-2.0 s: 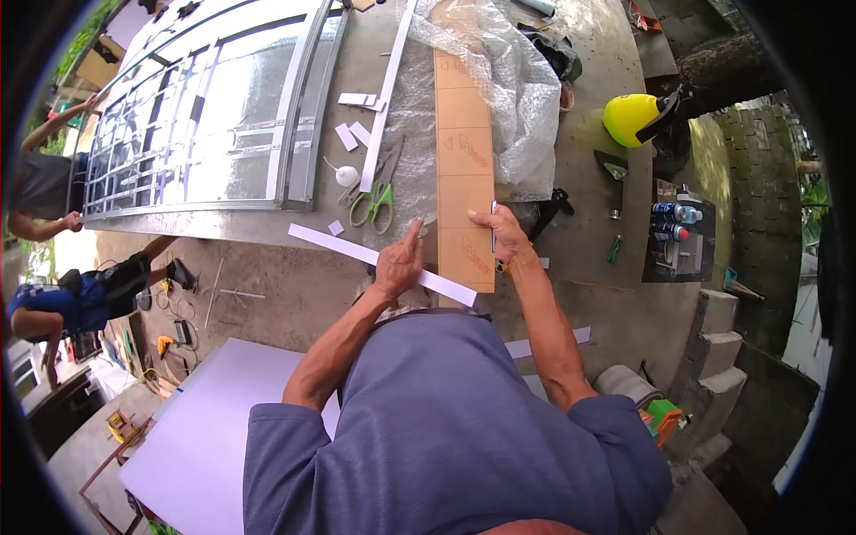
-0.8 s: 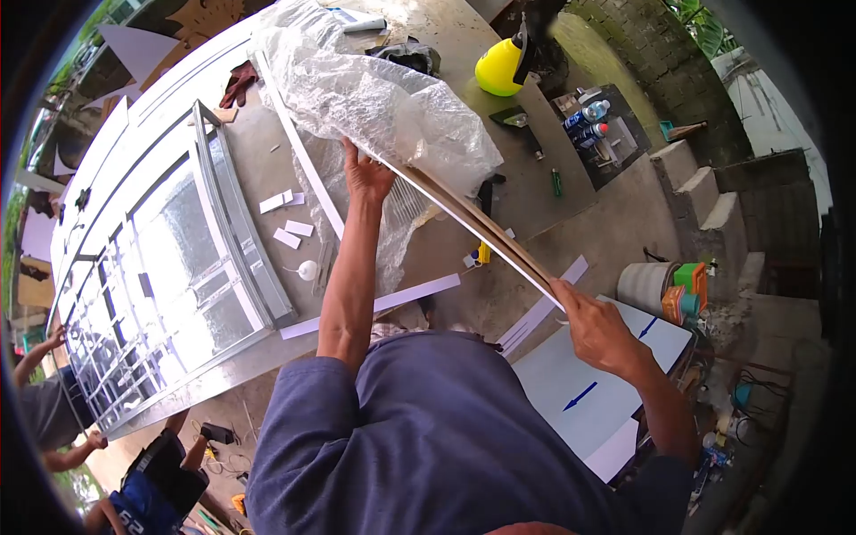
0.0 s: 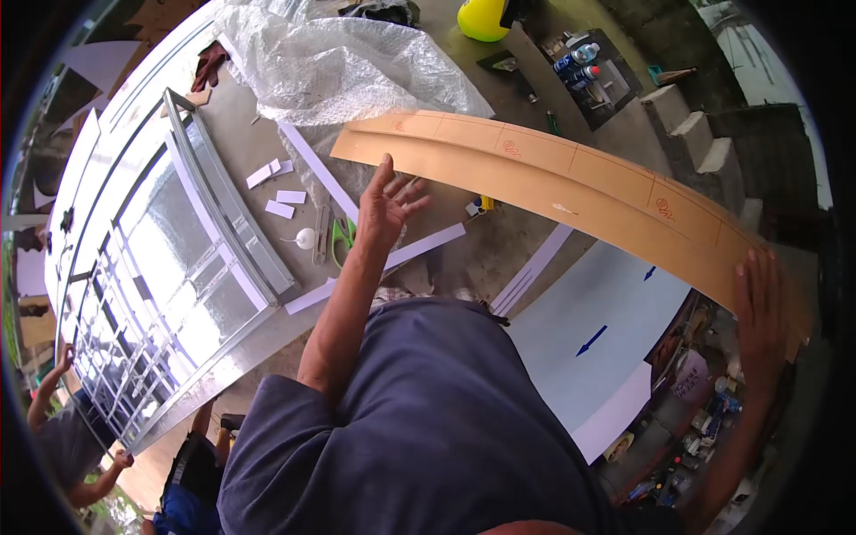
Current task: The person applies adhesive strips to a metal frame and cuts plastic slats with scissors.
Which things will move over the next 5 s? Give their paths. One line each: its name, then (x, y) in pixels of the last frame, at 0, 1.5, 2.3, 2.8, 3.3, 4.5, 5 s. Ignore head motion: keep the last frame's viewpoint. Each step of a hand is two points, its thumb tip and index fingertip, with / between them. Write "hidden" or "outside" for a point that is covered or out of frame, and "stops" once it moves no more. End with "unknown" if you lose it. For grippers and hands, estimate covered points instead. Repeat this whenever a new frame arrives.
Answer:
bundle of long brown paper-covered panels: (588, 190) (638, 331) (651, 392) (644, 397) (591, 457) (567, 475) (565, 470)
left hand: (384, 160)/(402, 161) (616, 203)/(608, 182) (695, 295)/(693, 294) (687, 346)/(684, 348) (643, 421)/(639, 420) (595, 464)/(586, 466) (587, 464)/(579, 466)
right hand: (750, 301)/(744, 264) (633, 385)/(656, 380) (609, 448)/(623, 454) (534, 415)/(530, 423) (473, 404)/(465, 403) (440, 379)/(438, 375) (434, 382)/(432, 378)

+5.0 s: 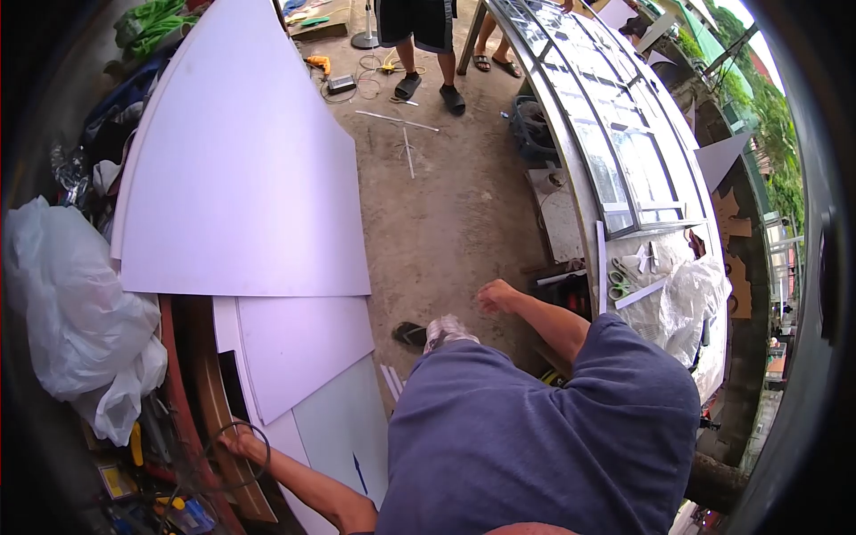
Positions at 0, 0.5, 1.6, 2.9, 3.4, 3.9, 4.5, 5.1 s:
bundle of long brown paper-covered panels: (211, 395) (214, 398) (215, 376) (202, 322) hidden hidden hidden hidden
left hand: (211, 430)/(210, 417) (208, 420)/(206, 406) (211, 411)/(204, 400) (193, 376)/(188, 363) (195, 362)/(194, 349) (196, 359)/(201, 349) (182, 373)/(190, 352) (262, 434)/(248, 442)
right hand: (477, 296)/(475, 296) (479, 292)/(477, 292) (473, 276)/(469, 275) (475, 259)/(473, 257) (470, 259)/(468, 258) (505, 313)/(502, 310) (518, 350)/(515, 347) (524, 316)/(520, 313)

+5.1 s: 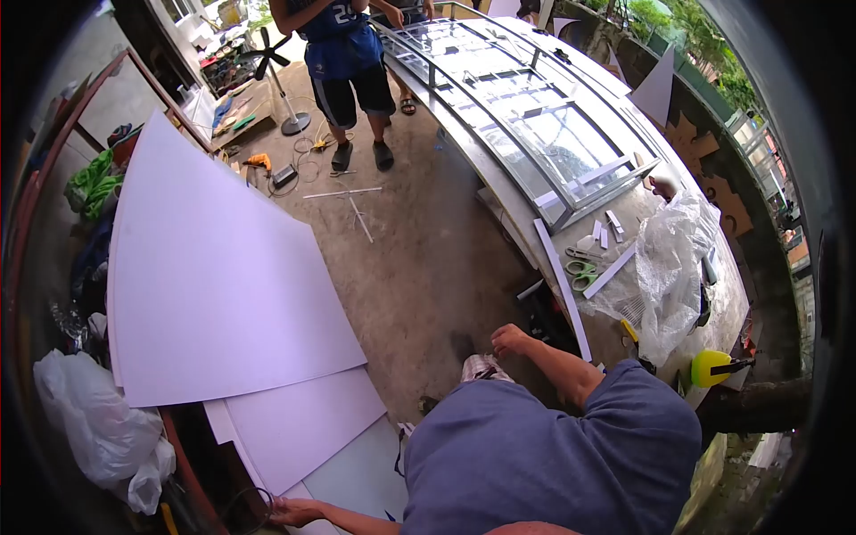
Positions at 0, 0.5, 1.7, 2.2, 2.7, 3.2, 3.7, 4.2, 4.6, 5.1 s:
left hand: (270, 503)/(263, 513) (363, 372)/(353, 374) (444, 116)/(444, 118) (490, 91)/(491, 89) (504, 91)/(506, 88) (498, 91)/(500, 88) (499, 102)/(499, 103) (496, 110)/(505, 108) (496, 117)/(507, 111) (489, 117)/(496, 113)
right hand: (492, 342)/(490, 340) (517, 220)/(511, 215) (564, 176)/(568, 172) (565, 175)/(568, 167) (567, 173)/(572, 167) (568, 179)/(571, 178) (570, 179)/(573, 180) (564, 170)/(565, 171) (549, 164)/(555, 159) (556, 185)/(551, 180)

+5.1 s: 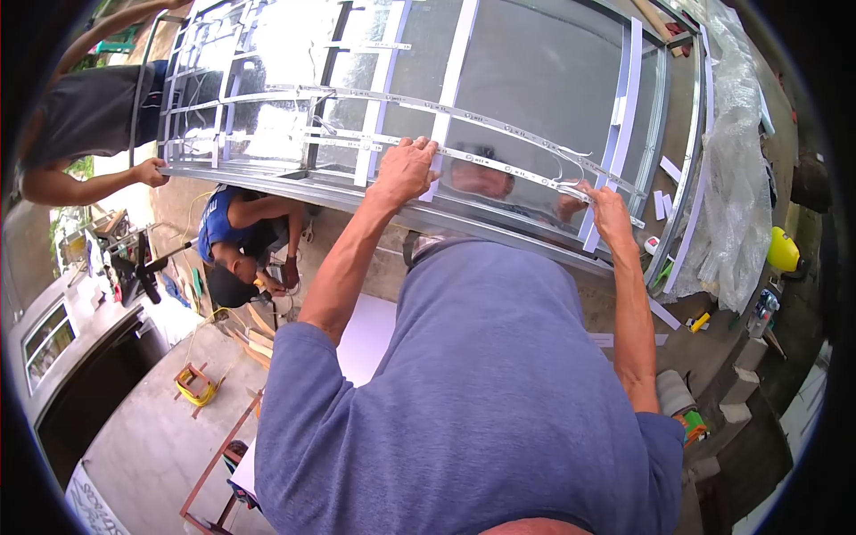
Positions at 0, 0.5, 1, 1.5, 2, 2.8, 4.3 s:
white LED strip with wires: (492, 165) (521, 173) (520, 175) (520, 174) (514, 173) (494, 164) (484, 162)
white LED strip with wires: (492, 123) (492, 123) (492, 123) (492, 123) (492, 123) (490, 128) (478, 112)
left hand: (434, 174)/(430, 146) (433, 176)/(442, 147) (418, 174)/(429, 145) (437, 149)/(440, 139) (431, 149)/(430, 140) (427, 143)/(426, 135) (428, 153)/(418, 94)
right hand: (597, 203)/(584, 190) (633, 212)/(632, 196) (593, 223)/(597, 214) (583, 217)/(592, 206) (574, 217)/(585, 202) (526, 141)/(520, 128) (539, 128)/(529, 124)

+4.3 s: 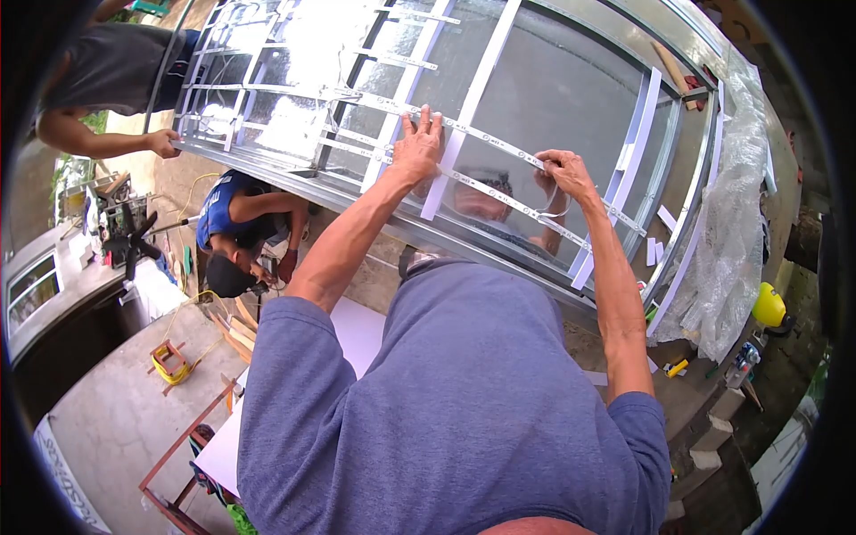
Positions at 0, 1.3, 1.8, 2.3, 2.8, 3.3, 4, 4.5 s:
white LED strip with wires: (491, 140) (493, 141) (508, 148) (506, 148) (494, 142) stops
right hand: (547, 164)/(537, 159) (545, 173)/(544, 159) (560, 184)/(562, 171) (566, 183)/(566, 175) (561, 180)/(561, 170) (527, 213)/(530, 196) (535, 207)/(533, 198) (534, 209)/(535, 198)

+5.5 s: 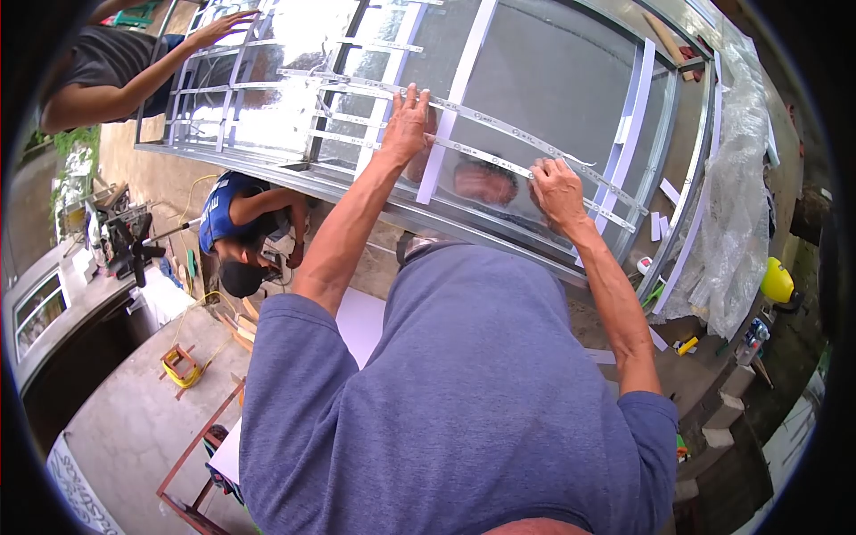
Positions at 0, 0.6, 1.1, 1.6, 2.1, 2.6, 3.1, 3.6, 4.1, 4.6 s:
white LED strip with wires: (486, 158) (482, 154) (483, 154) (482, 154) (483, 154) (481, 154) (482, 154) (482, 154) (474, 153) (469, 148)
white LED strip with wires: (491, 123) (484, 119) (487, 120) (484, 118) (480, 116) (472, 104) (473, 101) (468, 101) (435, 101) (447, 97)
right hand: (535, 181)/(539, 174) (535, 180)/(538, 173) (538, 180)/(539, 171) (537, 178)/(537, 168) (502, 123)/(507, 120) (491, 111)/(492, 115) (488, 107)/(489, 111) (473, 89)/(476, 82) (381, 75)/(381, 70) (482, 154)/(478, 143)

